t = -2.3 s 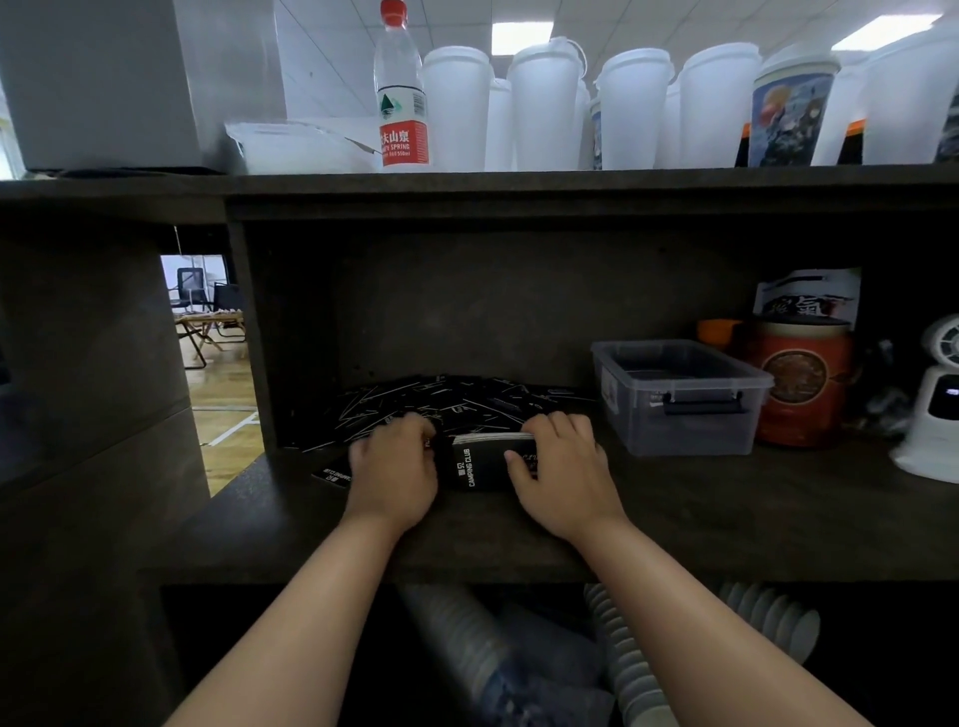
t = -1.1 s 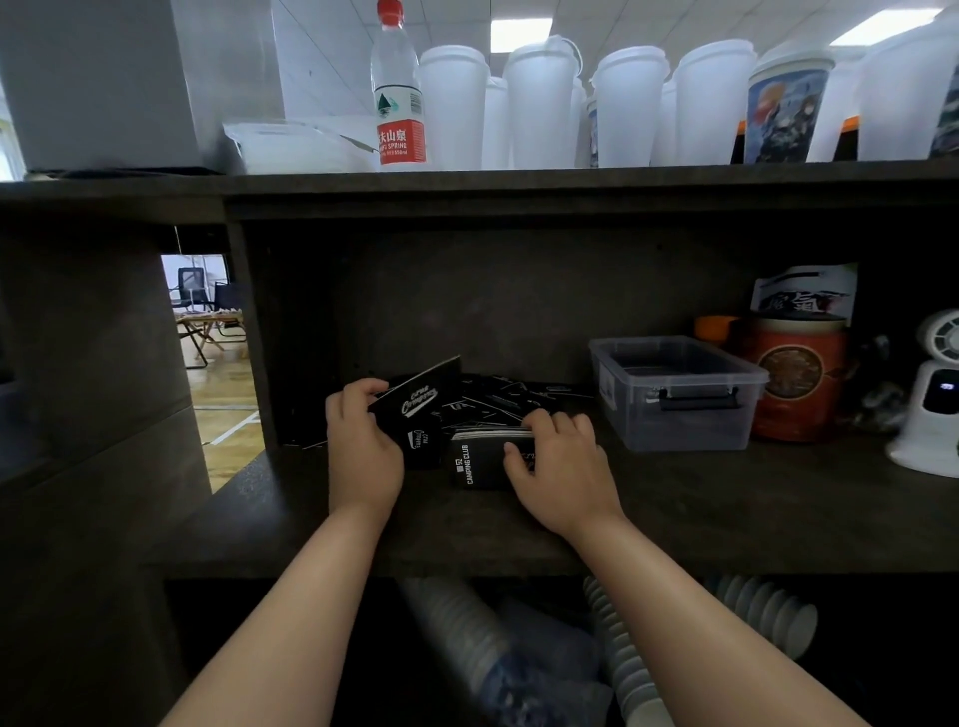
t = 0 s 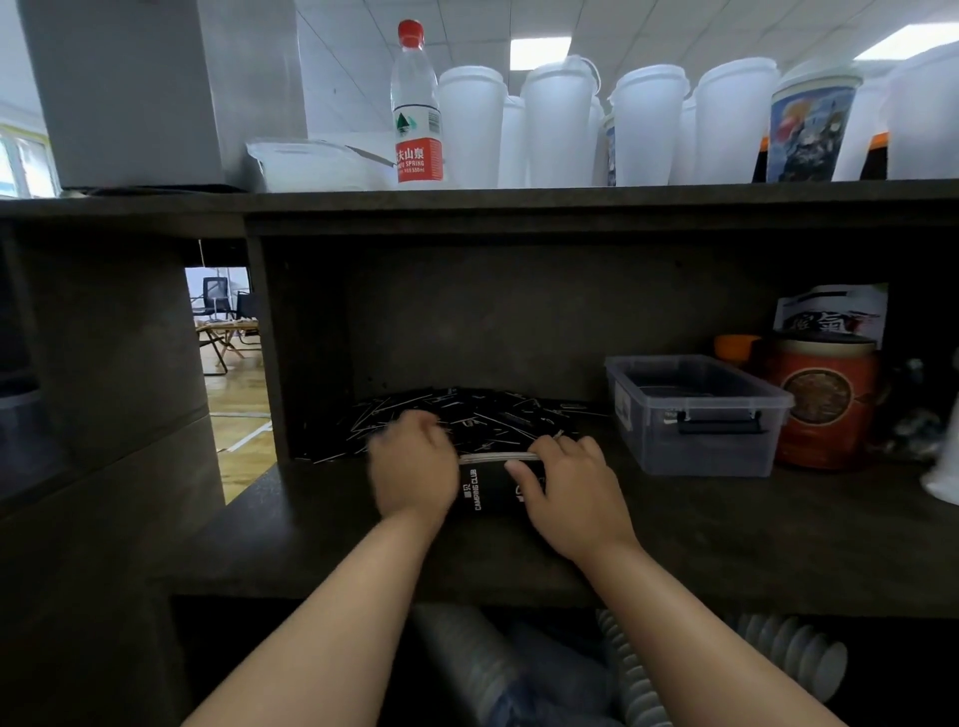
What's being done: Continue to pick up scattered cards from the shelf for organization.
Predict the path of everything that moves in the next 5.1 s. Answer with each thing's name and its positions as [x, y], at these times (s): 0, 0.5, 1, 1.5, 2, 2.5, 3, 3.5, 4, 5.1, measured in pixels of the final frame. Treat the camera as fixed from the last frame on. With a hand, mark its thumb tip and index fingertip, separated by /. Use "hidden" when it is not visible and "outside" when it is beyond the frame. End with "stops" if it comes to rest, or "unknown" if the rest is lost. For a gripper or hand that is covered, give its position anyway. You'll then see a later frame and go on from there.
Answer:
stack of black cards: [498, 483] [511, 476] [511, 476] [502, 479] [508, 472] [471, 444] [429, 471] stops
left hand: [431, 428]/[434, 417] [437, 464]/[406, 450] [414, 416]/[413, 432] [457, 426]/[478, 446] [465, 424]/[462, 403] [445, 394]/[450, 389] [387, 420]/[386, 458] stops
right hand: [511, 458]/[526, 450] [526, 452]/[544, 449] [528, 452]/[544, 446] [516, 461]/[536, 418] [512, 464]/[520, 444] [466, 441]/[473, 422] [525, 392]/[520, 382] [548, 434]/[552, 401] [552, 391]/[545, 390] [537, 442]/[548, 398]

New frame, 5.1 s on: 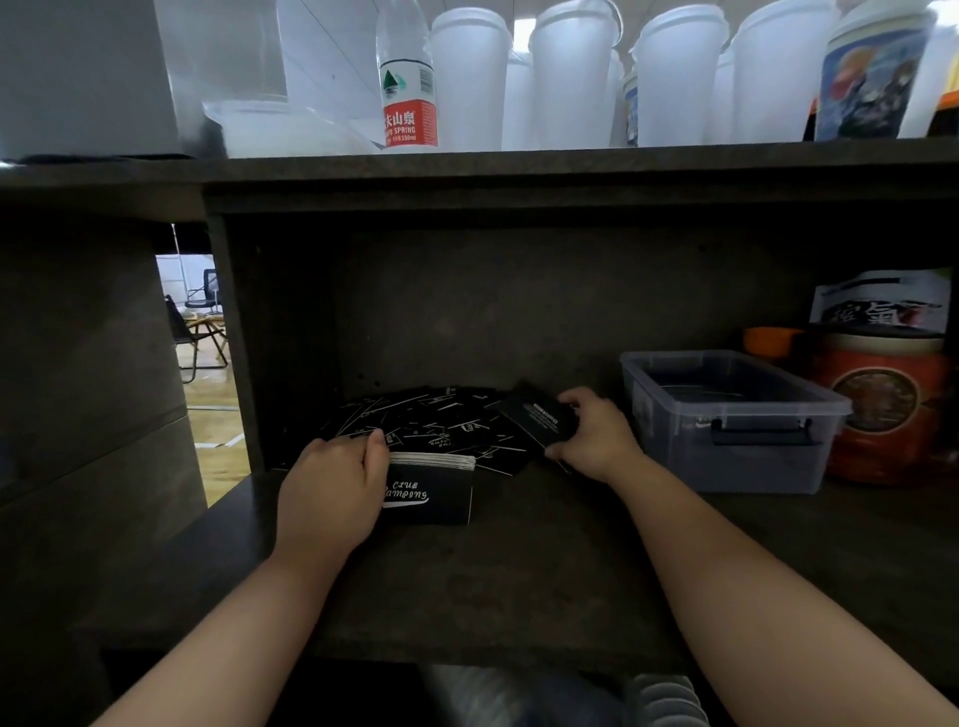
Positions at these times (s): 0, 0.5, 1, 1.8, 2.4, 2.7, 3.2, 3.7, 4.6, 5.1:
black printed card: hidden hidden hidden [524, 467] [509, 447] [522, 417] [473, 450] hidden hidden hidden
black printed card: hidden hidden hidden hidden hidden hidden hidden [553, 441] [521, 371] hidden
left hand: [373, 434]/[372, 478] [377, 422]/[381, 424] [373, 432]/[375, 476] [373, 432]/[376, 475] [373, 431]/[375, 473] [372, 431]/[375, 474] [375, 428]/[370, 416] [377, 432]/[376, 476] stops
right hand: [546, 450]/[558, 399] [458, 432]/[432, 468] [471, 463]/[456, 446] [565, 434]/[532, 428] [518, 431]/[517, 424] [555, 375]/[550, 396] [494, 451]/[469, 431] [527, 456]/[551, 429] [550, 390]/[559, 363] [449, 408]/[415, 431]

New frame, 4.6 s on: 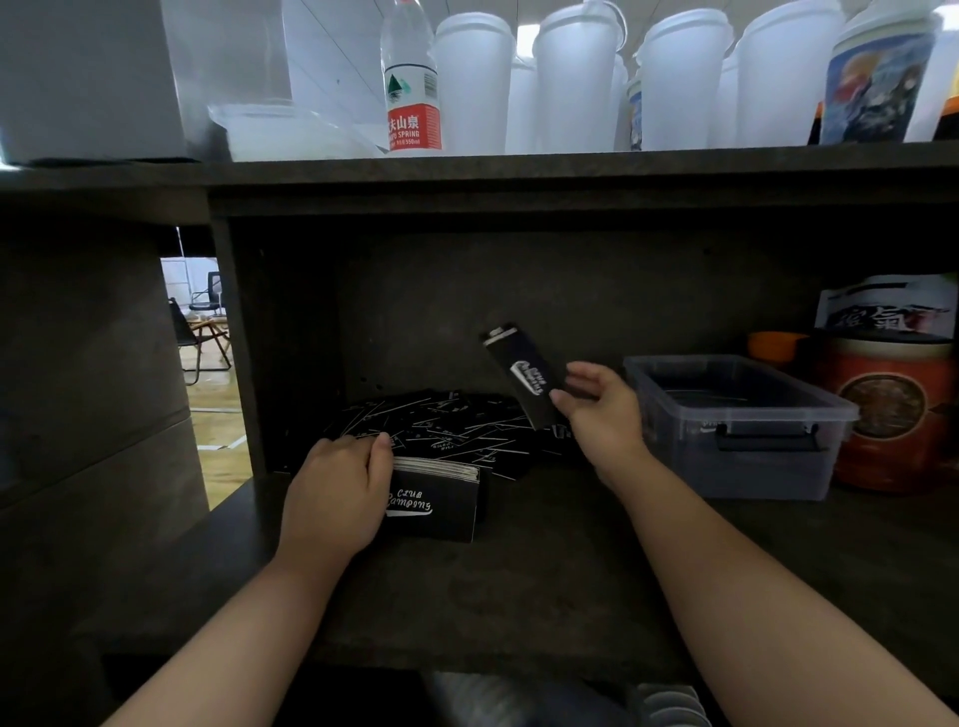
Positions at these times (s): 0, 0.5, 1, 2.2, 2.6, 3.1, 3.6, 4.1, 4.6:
black printed card: hidden hidden hidden hidden [491, 447] [472, 429] [475, 426] [469, 456] hidden
left hand: [379, 437]/[380, 477] [384, 434]/[385, 475] [383, 432]/[386, 469] [382, 431]/[373, 414] [391, 436]/[392, 466] [391, 435]/[391, 461] [391, 436]/[390, 459] [384, 434]/[376, 440] [377, 432]/[378, 466]
right hand: [554, 393]/[563, 366] [452, 411]/[418, 435] [479, 375]/[477, 368] [500, 490]/[507, 490] [501, 452]/[495, 448] [502, 424]/[498, 423] [512, 421]/[501, 403] [456, 482]/[439, 441] [423, 451]/[413, 435]

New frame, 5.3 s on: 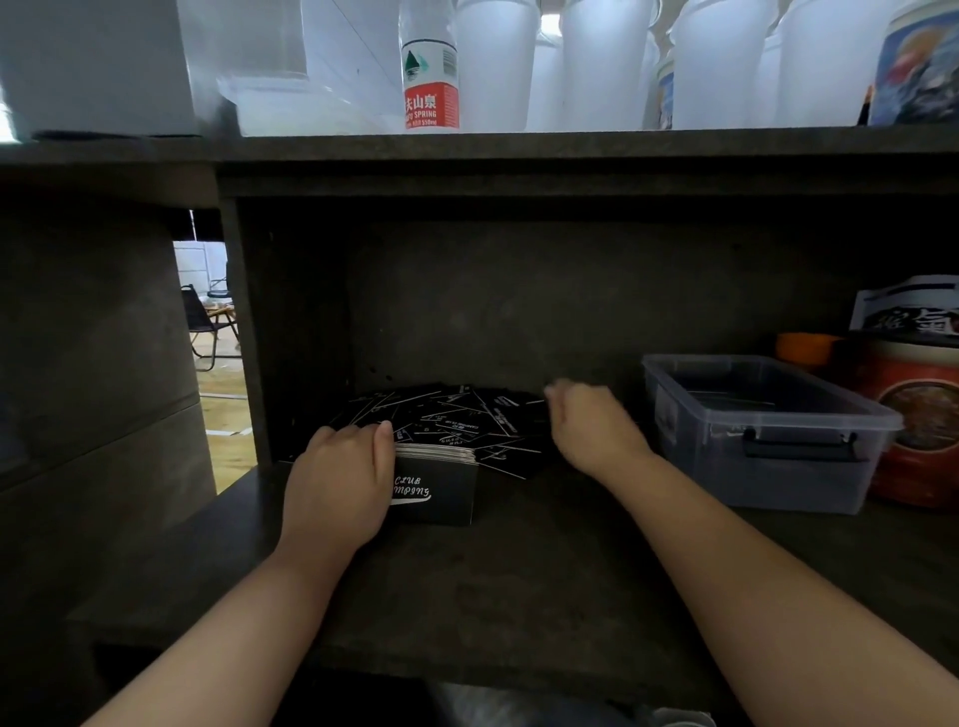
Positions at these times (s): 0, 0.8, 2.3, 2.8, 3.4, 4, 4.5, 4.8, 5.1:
left hand: [382, 424]/[383, 464] [381, 425]/[384, 455] [383, 423]/[373, 414] [382, 419]/[378, 462] [385, 426]/[383, 468] [386, 423]/[375, 405] [383, 423]/[380, 465] stops
right hand: [547, 389]/[550, 415] [475, 476]/[448, 477] [498, 427]/[500, 423] [442, 505]/[425, 461] [598, 470]/[627, 425] [480, 433]/[461, 434] [527, 433]/[509, 394] [518, 443]/[512, 413] [536, 396]/[523, 387]

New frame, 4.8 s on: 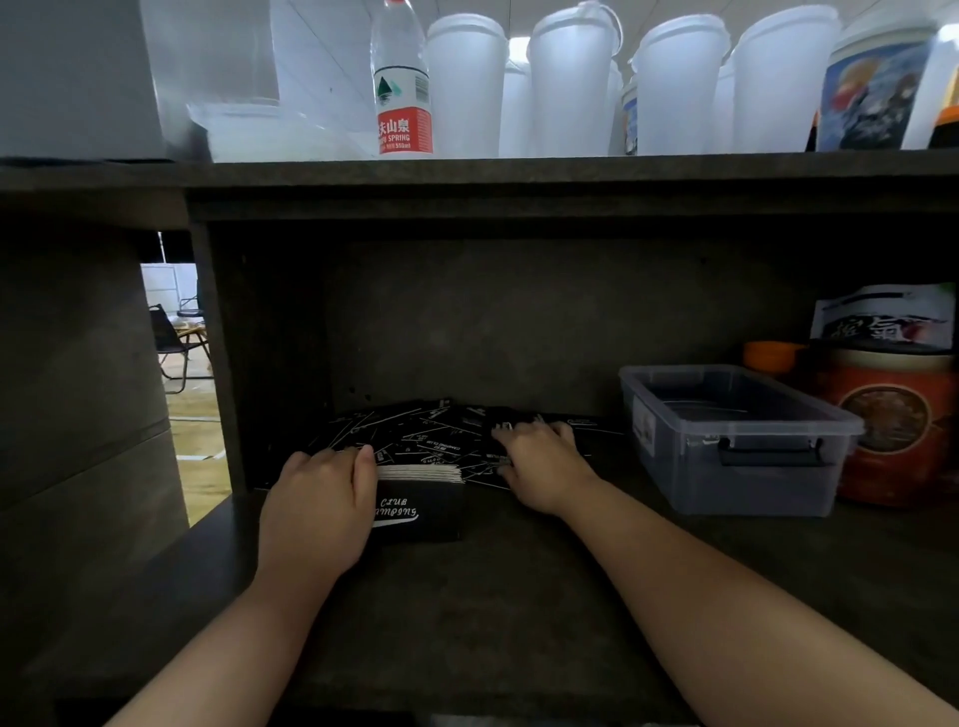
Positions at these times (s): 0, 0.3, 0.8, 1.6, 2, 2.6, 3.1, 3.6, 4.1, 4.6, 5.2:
stack of black cards: [411, 502] [413, 502] [411, 500] [411, 500] [410, 500] [413, 501] [410, 502] [407, 491] [390, 498] [407, 508] [535, 471]
black printed card: hidden hidden [558, 446] [560, 444] [554, 446] [555, 395] hidden hidden hidden hidden hidden
left hand: [361, 447]/[362, 489] [364, 450]/[361, 491] [363, 447]/[366, 457] [361, 448]/[359, 483] [361, 447]/[359, 485] [361, 449]/[358, 485] [360, 442]/[350, 450] [330, 432]/[337, 446] [322, 431]/[363, 461] [329, 427]/[367, 470] [367, 446]/[378, 475]
right hand: [500, 459]/[493, 430] [516, 413]/[503, 404] [462, 484]/[445, 482] [533, 459]/[593, 436] [567, 445]/[604, 411] [586, 398]/[565, 366] [424, 465]/[406, 451] [424, 497]/[418, 444] [407, 503]/[409, 430] [416, 517]/[433, 457] [549, 456]/[545, 447]

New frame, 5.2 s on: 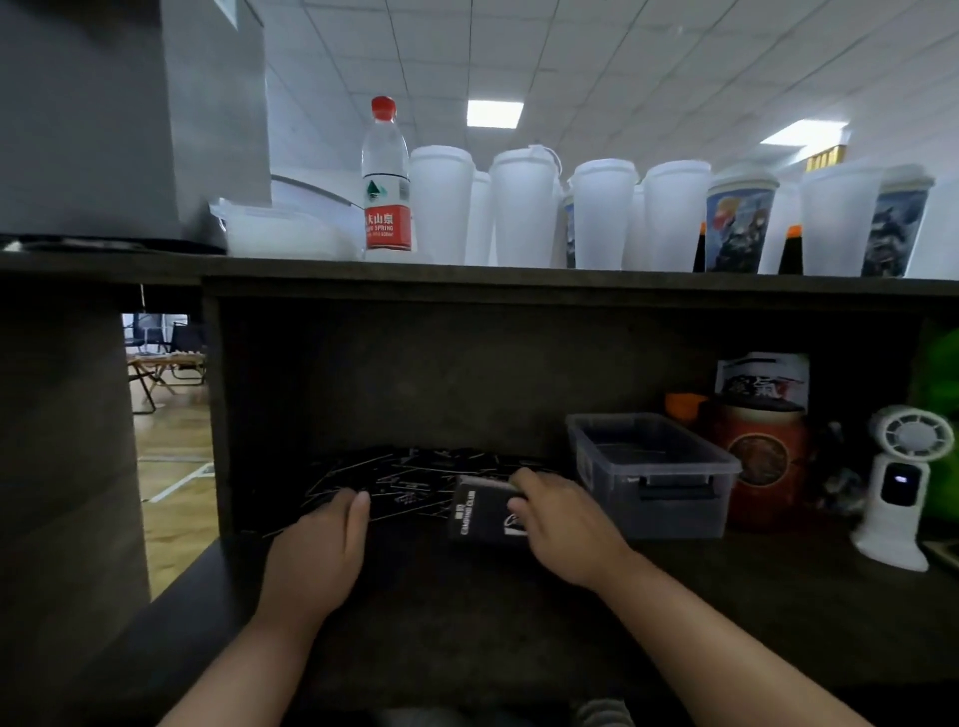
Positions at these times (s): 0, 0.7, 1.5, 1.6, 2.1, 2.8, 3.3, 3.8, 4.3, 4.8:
stack of black cards: [498, 510] [522, 531] [523, 529] [523, 531] [530, 542] stops
black printed card: hidden hidden [467, 436] [450, 428] [437, 443] hidden hidden hidden hidden hidden
left hand: [360, 493]/[365, 518] [428, 492]/[426, 490] [456, 442]/[458, 440] [436, 426]/[439, 420] [402, 473]/[388, 442] [428, 494]/[426, 456] [433, 504]/[438, 485] [455, 498]/[467, 492] [425, 509]/[405, 465] [440, 511]/[423, 493]
right hand: [508, 498]/[505, 490] [527, 513]/[518, 496] [538, 526]/[520, 496] [538, 526]/[520, 502] [544, 525]/[534, 508] [541, 530]/[537, 510] [535, 530]/[534, 505] [536, 531]/[535, 466] [539, 532]/[538, 511] [538, 533]/[535, 510]

